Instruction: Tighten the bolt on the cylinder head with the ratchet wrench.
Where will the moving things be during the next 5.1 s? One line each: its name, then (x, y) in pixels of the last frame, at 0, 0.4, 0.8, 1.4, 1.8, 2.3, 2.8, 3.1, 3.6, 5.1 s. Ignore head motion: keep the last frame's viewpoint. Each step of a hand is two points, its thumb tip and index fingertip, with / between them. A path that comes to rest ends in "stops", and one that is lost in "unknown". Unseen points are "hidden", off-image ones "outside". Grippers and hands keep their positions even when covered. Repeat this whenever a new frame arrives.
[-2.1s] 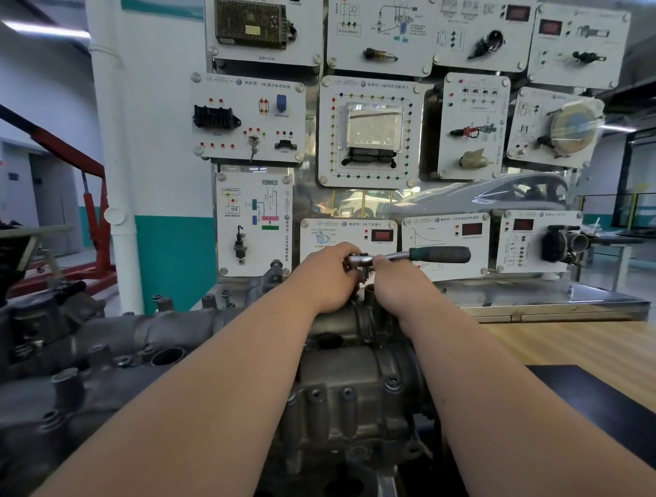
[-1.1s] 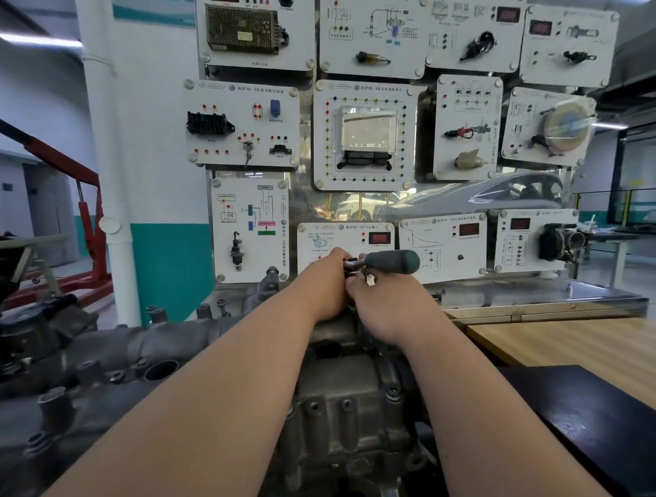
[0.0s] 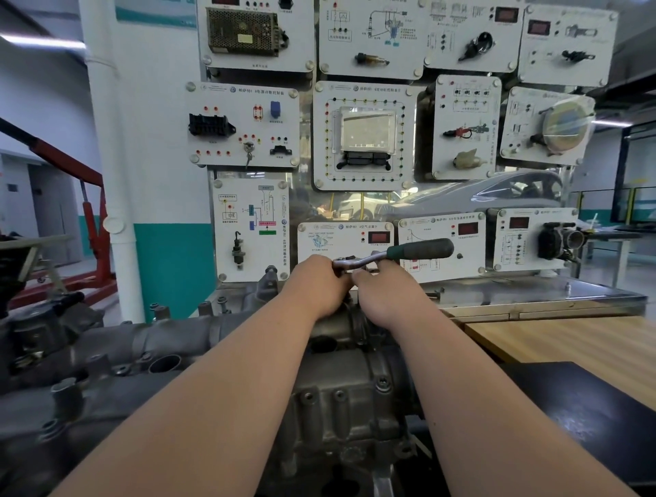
ratchet wrench with green handle: (392, 253) (376, 255) (393, 257) (377, 245) (288, 219) (327, 248) (334, 251) (327, 249) (306, 261) (315, 255)
left hand: (348, 273)/(338, 291) (348, 275)/(341, 289) (349, 274)/(344, 293) (322, 242)/(313, 262) (241, 236)/(243, 260) (278, 260)/(271, 286) (290, 266)/(282, 289) (289, 266)/(274, 296) (284, 266)/(284, 291) (296, 263)/(291, 247)
right hand: (359, 268)/(367, 264) (353, 282)/(347, 267) (359, 258)/(357, 278) (332, 246)/(333, 279) (288, 200)/(285, 186) (335, 251)/(345, 229) (341, 249)/(349, 228) (335, 257)/(340, 238) (299, 271)/(310, 247) (303, 256)/(320, 244)

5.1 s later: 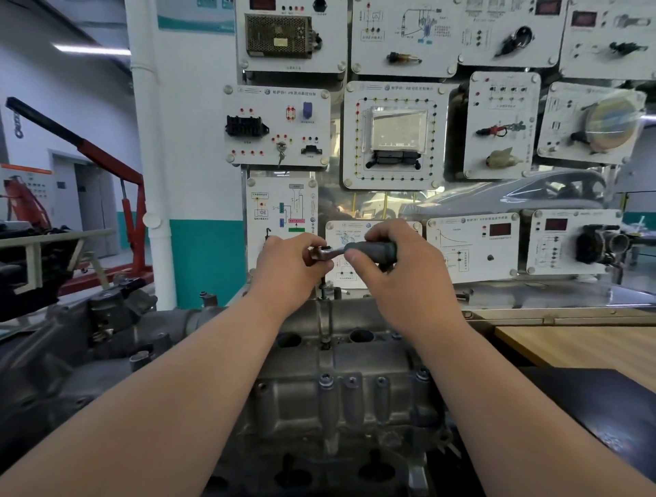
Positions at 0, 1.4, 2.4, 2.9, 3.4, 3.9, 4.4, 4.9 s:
ratchet wrench with green handle: (354, 250) (339, 265) (372, 246) (373, 247) (373, 247) (371, 248) (370, 249) (373, 255)
left hand: (333, 258)/(328, 242) (317, 264)/(328, 249) (327, 257)/(326, 253) (317, 257)/(320, 256) (333, 260)/(326, 238) (307, 263)/(309, 255) (330, 256)/(331, 237) (332, 254)/(328, 240)
right hand: (345, 250)/(362, 239) (316, 271)/(341, 258) (391, 239)/(393, 227) (288, 276)/(288, 245) (402, 247)/(394, 234) (298, 286)/(294, 248) (390, 255)/(378, 239) (341, 251)/(335, 244)

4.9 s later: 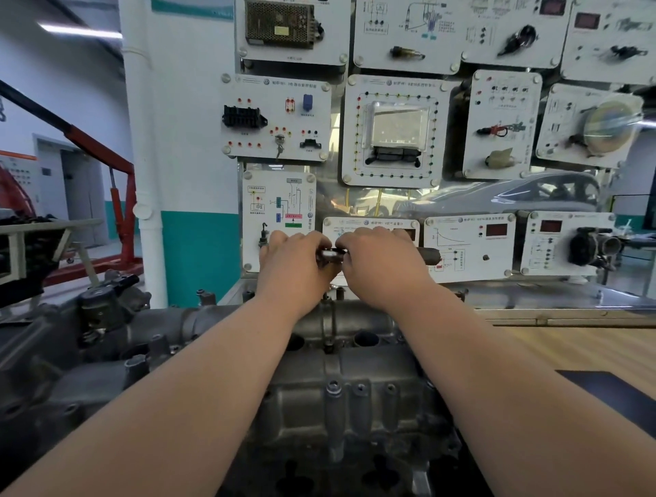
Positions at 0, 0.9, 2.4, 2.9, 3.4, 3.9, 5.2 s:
ratchet wrench with green handle: (377, 255) (379, 248) (343, 262) (381, 248) (374, 249) (344, 274) (345, 270)
left hand: (335, 253)/(330, 238) (332, 255)/(329, 240) (321, 259)/(320, 274) (334, 260)/(323, 281) (336, 258)/(323, 247) (323, 261)/(327, 261) (306, 270)/(312, 279)
right hand: (344, 250)/(337, 243) (357, 248)/(396, 241) (330, 258)/(329, 233) (400, 241)/(394, 222) (387, 240)/(387, 217) (318, 283)/(326, 258) (327, 273)/(334, 256)

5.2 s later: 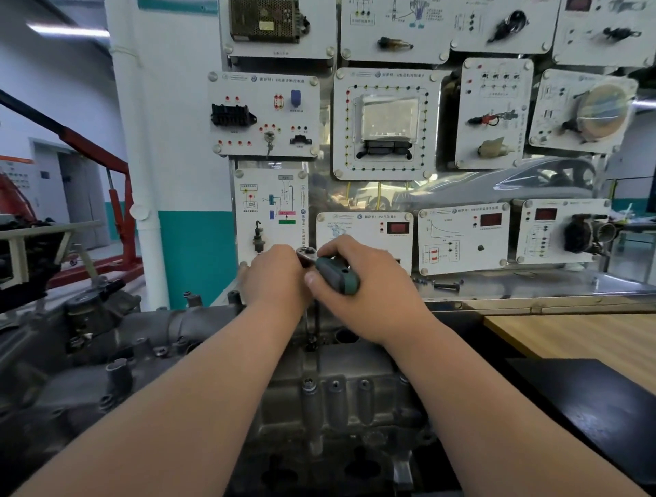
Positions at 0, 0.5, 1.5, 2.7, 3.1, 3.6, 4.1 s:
ratchet wrench with green handle: (327, 267) (347, 250) (363, 247) (365, 250) (301, 273) (365, 249) (309, 276)
left hand: (291, 269)/(296, 278) (310, 260)/(297, 271) (313, 257)/(301, 274) (313, 256)/(307, 246) (313, 261)/(314, 249) (311, 255)/(310, 244) (321, 273)/(318, 259)
right hand: (304, 272)/(313, 255) (337, 258)/(343, 249) (379, 233)/(383, 229) (384, 255)/(381, 232) (289, 266)/(283, 237) (386, 258)/(372, 237) (291, 279)/(288, 247)

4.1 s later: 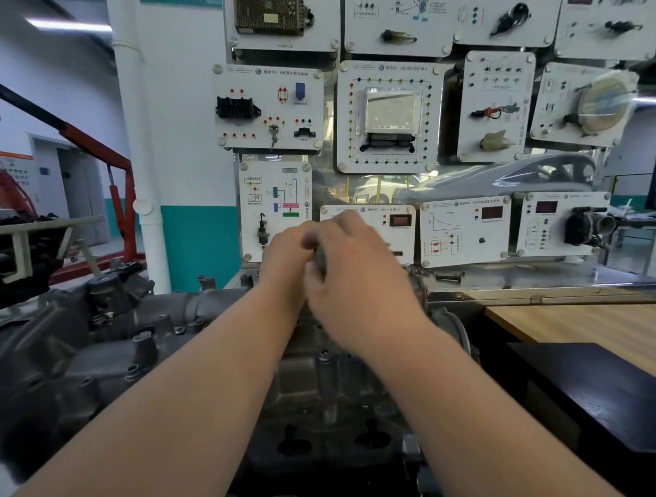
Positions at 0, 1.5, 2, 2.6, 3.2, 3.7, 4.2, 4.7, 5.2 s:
ratchet wrench with green handle: (320, 258) (328, 254) (368, 227) (324, 249) (364, 229) (336, 268) (303, 266) (352, 259) (310, 264)
left hand: (330, 258)/(327, 244) (313, 251)/(320, 254) (319, 241)/(310, 240) (309, 263)/(299, 242) (314, 247)/(299, 250) (314, 260)/(310, 253) (322, 255)/(313, 252) (325, 250)/(321, 257) (325, 251)/(314, 253)
right hand: (306, 257)/(302, 228) (305, 253)/(302, 233) (393, 220)/(375, 209) (310, 242)/(309, 218) (371, 218)/(373, 217) (307, 242)/(331, 248) (309, 232)/(320, 237) (307, 245)/(325, 243) (307, 236)/(326, 247)

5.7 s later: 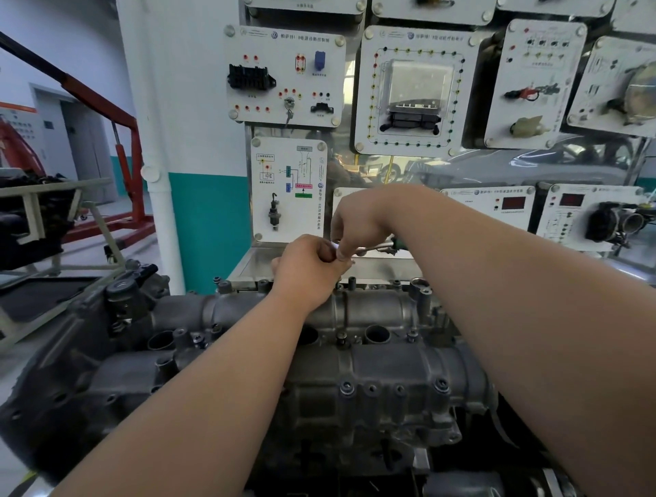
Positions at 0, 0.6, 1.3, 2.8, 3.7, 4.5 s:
ratchet wrench with green handle: (390, 245) (393, 252) (391, 257) (393, 248) (328, 279) (299, 258)
left hand: (348, 256)/(324, 273) (351, 255)/(336, 269) (351, 257)/(336, 269) (349, 257)/(324, 276) (341, 255)/(322, 256) (323, 261)/(321, 245)
right hand: (338, 257)/(346, 253) (330, 255)/(349, 249) (325, 256)/(331, 246) (330, 256)/(355, 249) (319, 236)/(350, 253) (330, 269)/(332, 273)

